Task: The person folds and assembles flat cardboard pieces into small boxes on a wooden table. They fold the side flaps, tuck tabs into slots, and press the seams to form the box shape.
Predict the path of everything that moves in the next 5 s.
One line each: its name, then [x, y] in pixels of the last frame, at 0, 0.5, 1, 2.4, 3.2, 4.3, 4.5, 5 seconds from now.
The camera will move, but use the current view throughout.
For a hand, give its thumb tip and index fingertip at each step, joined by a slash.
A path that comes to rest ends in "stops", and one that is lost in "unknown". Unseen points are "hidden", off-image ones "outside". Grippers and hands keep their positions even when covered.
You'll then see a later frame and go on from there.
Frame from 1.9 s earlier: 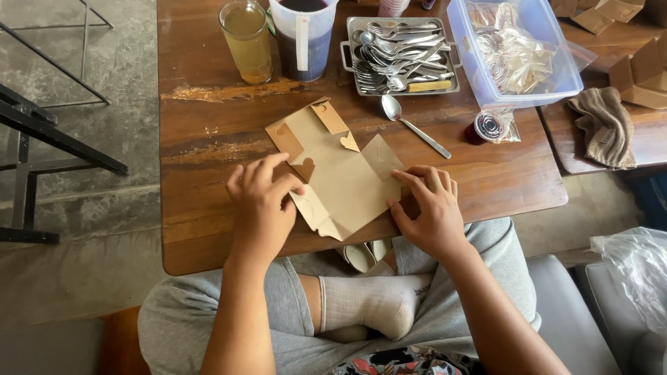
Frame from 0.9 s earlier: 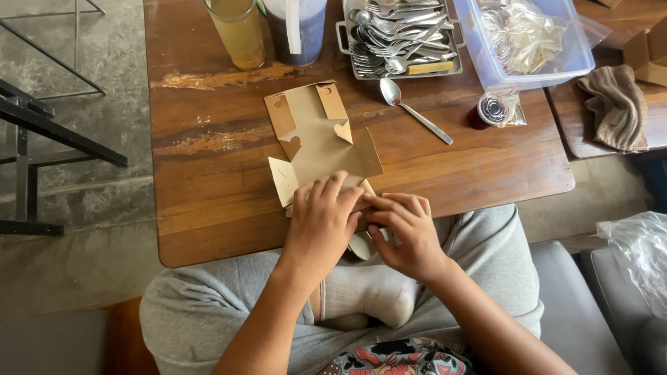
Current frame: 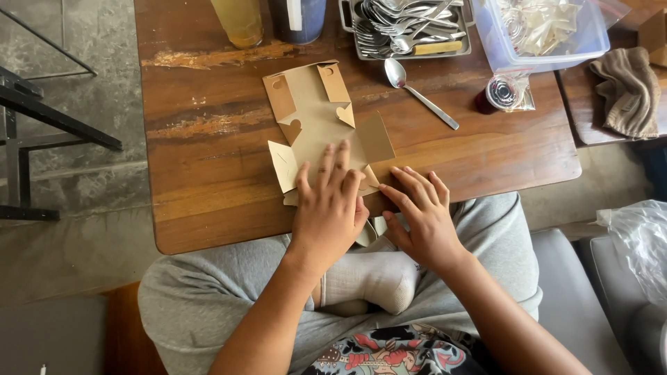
left hand: [357, 199]/[358, 182] [357, 204]/[356, 164] [358, 205]/[355, 161] [371, 206]/[356, 151] [372, 200]/[351, 148] [350, 225]/[355, 150] stops
right hand: [382, 213]/[380, 187] [379, 204]/[374, 176] [373, 195]/[369, 167] [375, 199]/[372, 173] [386, 222]/[378, 190] [381, 218]/[378, 185] [384, 221]/[379, 189] [372, 198]/[368, 170]

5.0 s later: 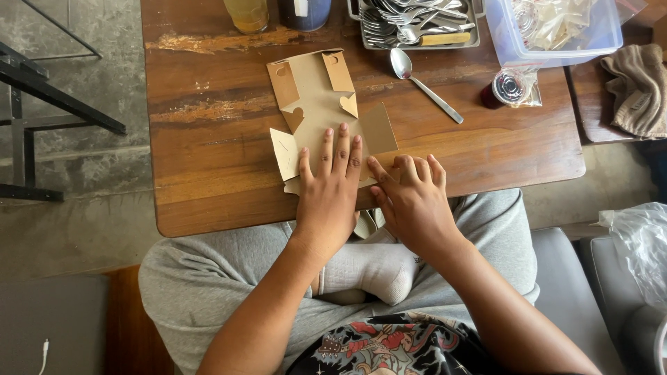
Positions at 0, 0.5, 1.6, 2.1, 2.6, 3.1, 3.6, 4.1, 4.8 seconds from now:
brown cardboard box blank: [324, 120] [324, 120] [325, 120] [325, 123] [323, 127] [322, 128] [323, 126] [320, 126] [313, 131]
left hand: [350, 212]/[358, 138] [349, 211]/[357, 139] [348, 209]/[353, 139] [349, 211]/[354, 141] [293, 211]/[302, 178] [308, 189]/[308, 180] [314, 182]/[305, 175] [311, 182]/[300, 175] [295, 168]/[285, 133]
right hand: [373, 188]/[370, 160] [372, 206]/[371, 170] [367, 196]/[371, 158] [378, 212]/[378, 175] [373, 215]/[378, 176] [371, 216]/[377, 176] [329, 206]/[334, 180] [318, 183]/[329, 184] [328, 187]/[328, 176]

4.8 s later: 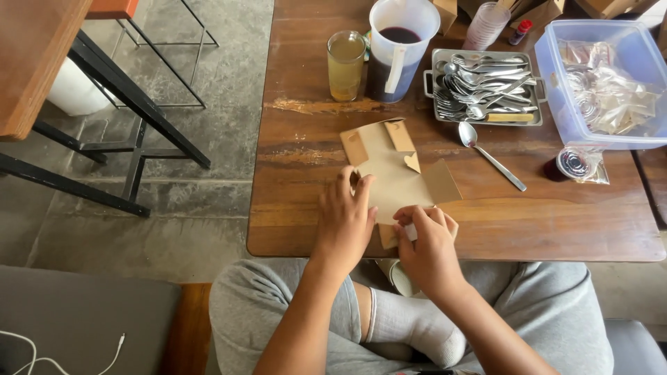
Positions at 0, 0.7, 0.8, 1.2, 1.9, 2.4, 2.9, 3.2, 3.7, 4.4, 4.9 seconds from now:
left hand: [372, 208]/[371, 178] [405, 223]/[407, 212] [406, 228]/[409, 214] [407, 227]/[413, 218] [409, 228]/[413, 222] [405, 236]/[410, 211] [402, 238]/[405, 209] [403, 239]/[406, 209] [402, 239]/[405, 209] [402, 239]/[405, 209] [402, 238]/[407, 216]
right hand: [396, 230]/[399, 219] [422, 218]/[422, 215] [422, 216]/[427, 213] [430, 232]/[429, 223] [432, 262]/[428, 241] [425, 257]/[418, 234] [419, 259]/[410, 227] [421, 259]/[409, 227] [439, 269]/[424, 239] [426, 259]/[414, 229] [433, 266]/[418, 234]

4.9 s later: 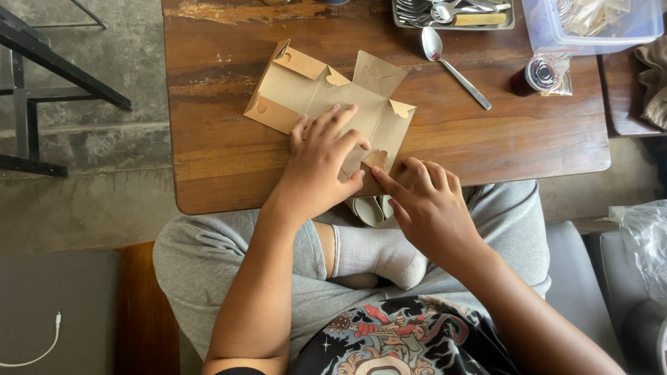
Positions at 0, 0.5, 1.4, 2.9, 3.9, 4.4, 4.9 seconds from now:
brown cardboard box blank: [333, 110] [332, 110] [330, 108] [390, 115] [380, 134] [381, 133] [373, 141]
left hand: [358, 177]/[362, 151] [387, 203]/[367, 160] [390, 214]/[367, 149] [381, 158]/[371, 171] [420, 156]/[437, 131] [422, 153]/[424, 120] [433, 160]/[440, 143]
right hand: [394, 203]/[376, 170] [412, 132]/[407, 107] [402, 117]/[398, 103] [434, 139]/[434, 147] [431, 136]/[420, 101] [429, 154]/[420, 109] [425, 152]/[419, 132]

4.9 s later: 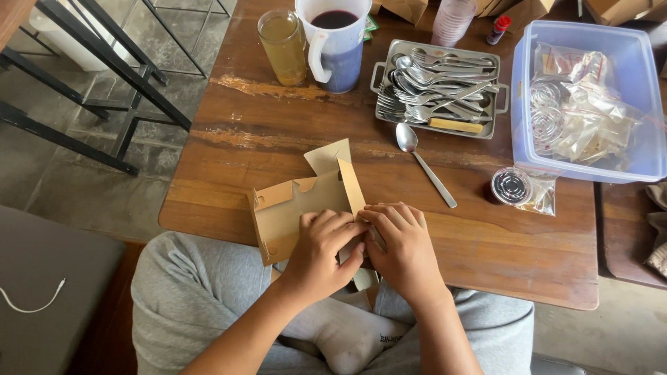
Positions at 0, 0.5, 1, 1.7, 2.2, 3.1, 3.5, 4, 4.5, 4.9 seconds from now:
left hand: [362, 245]/[371, 231] [368, 236]/[347, 175] [379, 238]/[355, 189] [353, 216]/[352, 178] [352, 215]/[353, 174] [352, 220]/[345, 171] stops
right hand: [369, 236]/[360, 216] [373, 227]/[364, 221] [370, 229]/[374, 228] [363, 228]/[361, 203] [366, 235]/[371, 217] [367, 237]/[368, 209] [364, 223]/[364, 196] [360, 203]/[359, 178] [358, 190]/[356, 166] [362, 218]/[361, 187]

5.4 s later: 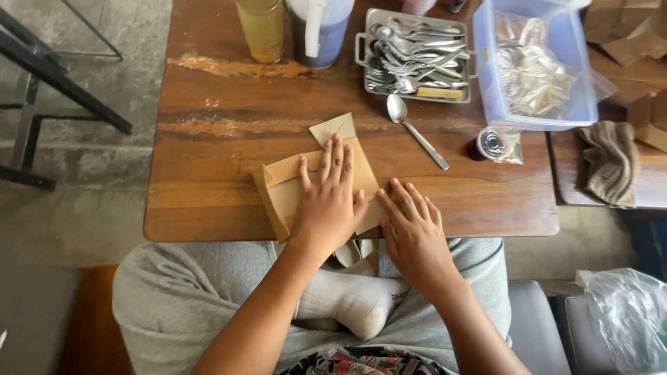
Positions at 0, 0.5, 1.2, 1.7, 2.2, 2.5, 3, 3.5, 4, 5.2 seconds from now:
right hand: [384, 223]/[378, 192] [389, 226]/[374, 199] [373, 222]/[372, 188] [372, 210]/[369, 181] [369, 188]/[360, 162] [366, 179]/[355, 153] [369, 181]/[357, 139] [374, 209]/[373, 167] [384, 237]/[386, 191] [364, 193]/[364, 147]

